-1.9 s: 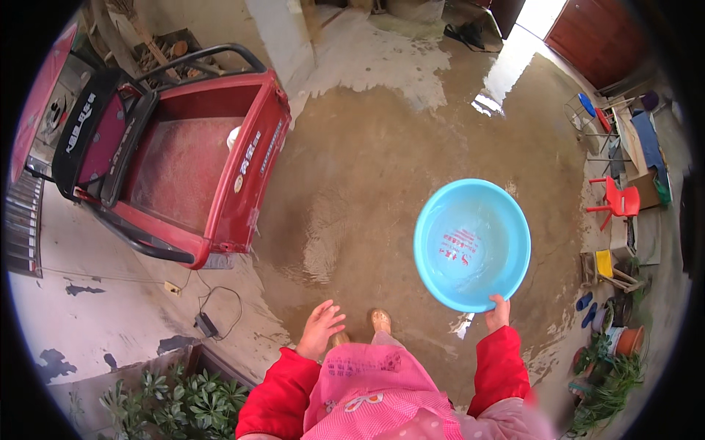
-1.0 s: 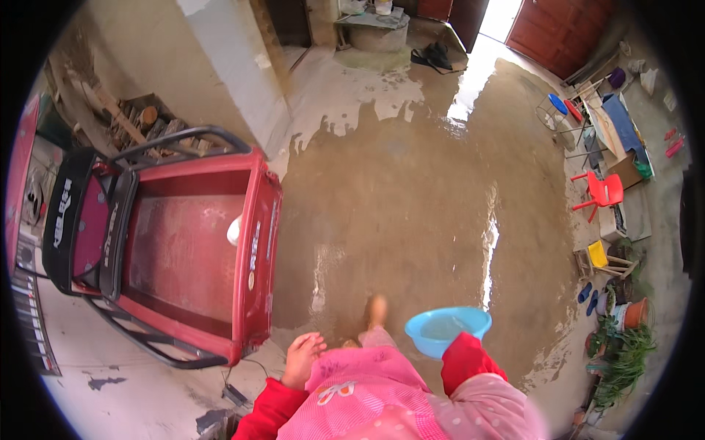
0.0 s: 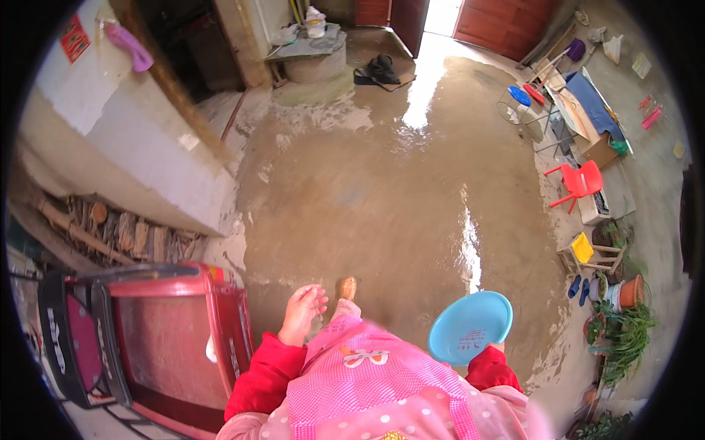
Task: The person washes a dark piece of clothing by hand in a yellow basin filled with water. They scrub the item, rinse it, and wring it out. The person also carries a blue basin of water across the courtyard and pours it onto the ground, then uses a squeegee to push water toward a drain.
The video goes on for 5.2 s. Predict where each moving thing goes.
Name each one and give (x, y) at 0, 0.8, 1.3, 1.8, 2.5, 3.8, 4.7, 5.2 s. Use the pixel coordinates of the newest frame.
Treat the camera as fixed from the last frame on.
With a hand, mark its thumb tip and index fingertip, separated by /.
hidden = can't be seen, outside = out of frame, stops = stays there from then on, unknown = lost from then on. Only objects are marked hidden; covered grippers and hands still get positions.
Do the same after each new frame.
blue plastic basin: (470, 328) (484, 158) (481, 82) (493, 57) (432, 18) (367, 11) (342, 19) (342, 19)
yellow-green plastic basin: hidden (326, 28) (326, 28) (326, 28) (326, 28) (326, 28) (323, 44) (327, 31)
left hand: (314, 290)/(317, 288) (459, 136)/(441, 143) (465, 85)/(459, 85) (477, 57)/(476, 57) (420, 26)/(412, 33) (346, 9)/(345, 11) (315, 46)/(312, 48) (326, 24)/(325, 26)
right hand: (490, 344)/(498, 341) (493, 203)/(491, 201) (497, 124)/(493, 127) (503, 85)/(500, 89) (449, 33)/(446, 36) (378, 10)/(380, 12) (337, 26)/(339, 27) (333, 27)/(332, 29)

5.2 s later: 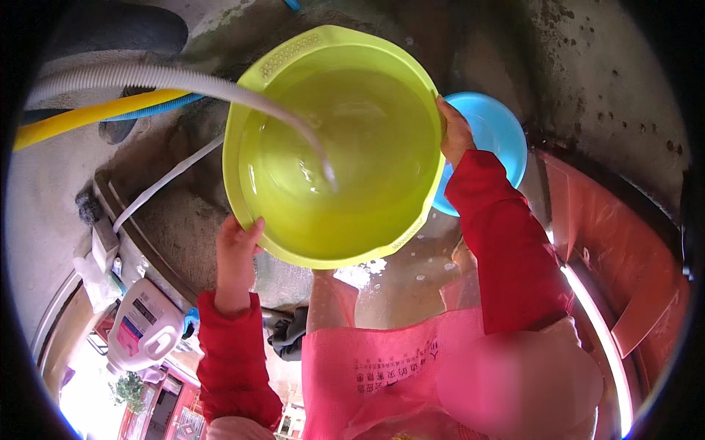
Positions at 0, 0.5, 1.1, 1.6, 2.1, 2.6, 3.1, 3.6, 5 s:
yellow-green plastic basin: (334, 148) (387, 198) (390, 209) (390, 211) (382, 210) (324, 183) (320, 162) (295, 156) (475, 188)
white corrugated hose: (182, 80) (182, 80) (182, 80) (182, 80) (182, 80) (182, 80) (182, 80) (182, 80) (165, 135)
left hand: (262, 219)/(260, 211) (357, 280)/(351, 266) (395, 283)/(385, 260) (423, 304)/(413, 272) (368, 306)/(365, 282) (208, 202)/(222, 179) (237, 73)/(249, 49) unknown
right hand: (442, 101)/(429, 100) (453, 145)/(442, 144) (436, 159)/(426, 154) (432, 179)/(427, 168) (439, 199)/(435, 186) (413, 174)/(412, 159) (404, 177)/(407, 180) (405, 208)/(407, 186) (505, 267)/(513, 257)

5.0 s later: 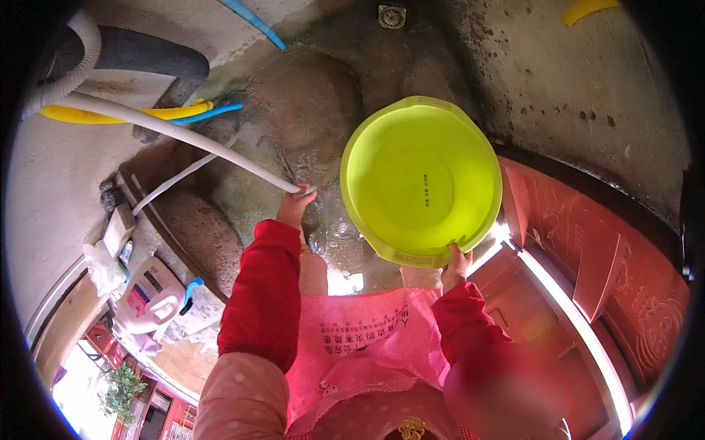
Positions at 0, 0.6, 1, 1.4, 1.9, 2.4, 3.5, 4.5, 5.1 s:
blue plastic basin: (423, 156) (423, 156) (423, 156) (423, 156) (423, 156) (423, 156) (423, 156) (363, 301) (219, 381)
yellow-green plastic basin: (421, 181) (433, 197) (406, 183) (377, 186) (413, 101) (440, 70) (302, 113) stops
white corrugated hose: (187, 135) (199, 176) (270, 162) (212, 170) (214, 153) (194, 166) (90, 212) stops
left hand: (312, 190)/(310, 183) (259, 272)/(263, 265) (345, 285)/(350, 275) (273, 268)/(277, 263) (257, 280)/(259, 273) (245, 270)/(247, 263) (366, 202)/(360, 188) (335, 328)/(319, 323) (248, 428)/(251, 422)
right hand: (452, 244)/(460, 238) (450, 248)/(460, 241) (436, 237)/(448, 223) (425, 234)/(434, 221) (470, 122)/(467, 81) (494, 95)/(506, 62) (460, 173)/(475, 167) (457, 239)/(446, 213) (158, 348)/(166, 336)

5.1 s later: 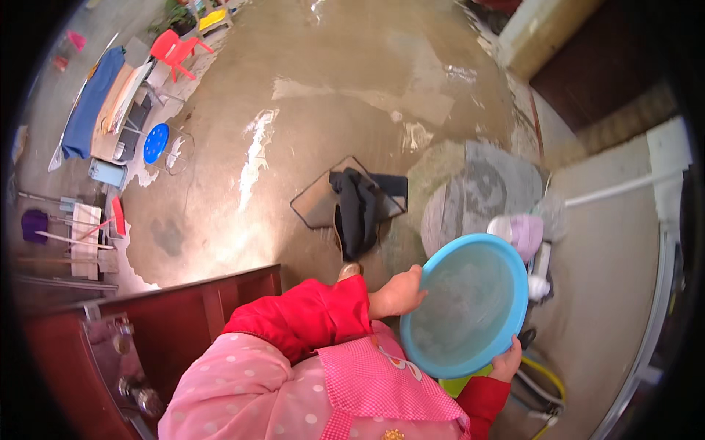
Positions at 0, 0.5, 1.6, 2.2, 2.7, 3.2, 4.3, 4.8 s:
blue plastic basin: (464, 306) (468, 103) outside outside (447, 46) (465, 75) outside outside
left hand: (425, 293)/(415, 279) (419, 90)/(405, 89) outside outside (477, 46)/(479, 50) (491, 77)/(492, 79) outside outside
right hand: (515, 336)/(509, 329) (527, 116)/(522, 113) outside outside (418, 37)/(418, 38) (439, 73)/(436, 73) outside outside

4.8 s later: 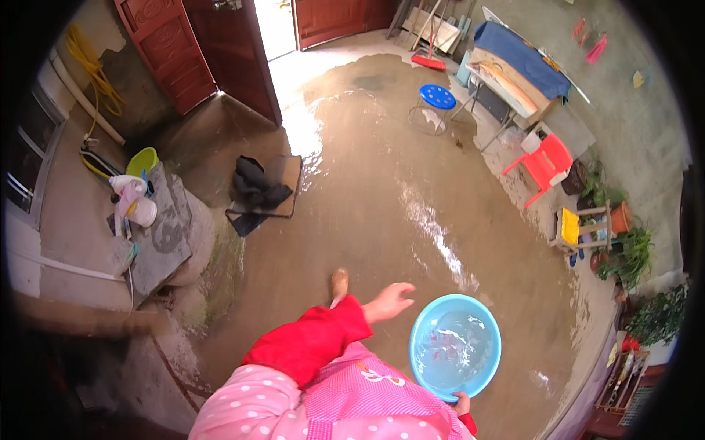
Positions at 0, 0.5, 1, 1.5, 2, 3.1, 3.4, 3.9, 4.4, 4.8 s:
blue plastic basin: (455, 348) (436, 186) (376, 89) (378, 59) (426, 49) (374, 32) (417, 41) (373, 51) (351, 71) (304, 99)
left hand: (410, 302)/(411, 287) (330, 170)/(331, 169) (317, 100)/(316, 99) (318, 58)/(317, 59) (330, 41)/(329, 42) (353, 32)/(350, 34) (359, 49)/(356, 51) (361, 49)/(357, 51) (333, 68)/(330, 70) (299, 99)/(293, 104)
right hand: (452, 395)/(452, 385) (452, 223)/(455, 220) (401, 110)/(403, 111) (402, 73)/(402, 74) (440, 54)/(441, 56) (394, 37)/(394, 38) (429, 41)/(432, 42) (388, 42)/(387, 37) (363, 64)/(363, 66) (329, 79)/(326, 85)

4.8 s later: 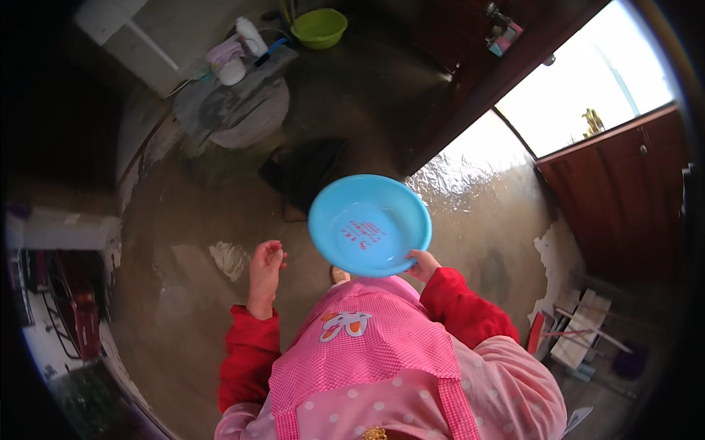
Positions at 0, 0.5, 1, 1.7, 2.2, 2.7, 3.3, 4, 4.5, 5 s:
blue plastic basin: (369, 225) (362, 228) (436, 248) (538, 224) (587, 242) (580, 273) (578, 280) (575, 273) (515, 265) (451, 314)
red broom with wooden handle: (543, 333) (543, 333) (543, 333) (543, 333) (543, 333) (543, 333) (529, 335) (545, 333) (536, 341) (495, 286)
left hand: (282, 252)/(279, 243) (313, 247)/(311, 244) (383, 266)/(382, 253) (520, 241)/(515, 237) (578, 250)/(572, 249) (583, 285)/(576, 283) (583, 305)/(580, 301) (574, 296)/(569, 291) (510, 310)/(500, 301) (466, 357)/(449, 349)
right hand: (409, 256)/(404, 251) (397, 268)/(396, 254) (460, 292)/(454, 281) (527, 326)/(524, 321) (564, 341)/(564, 339) (583, 334)/(581, 334) (575, 335)/(571, 337) (574, 344)/(574, 341) (554, 337)/(553, 335) (499, 288)/(500, 288)

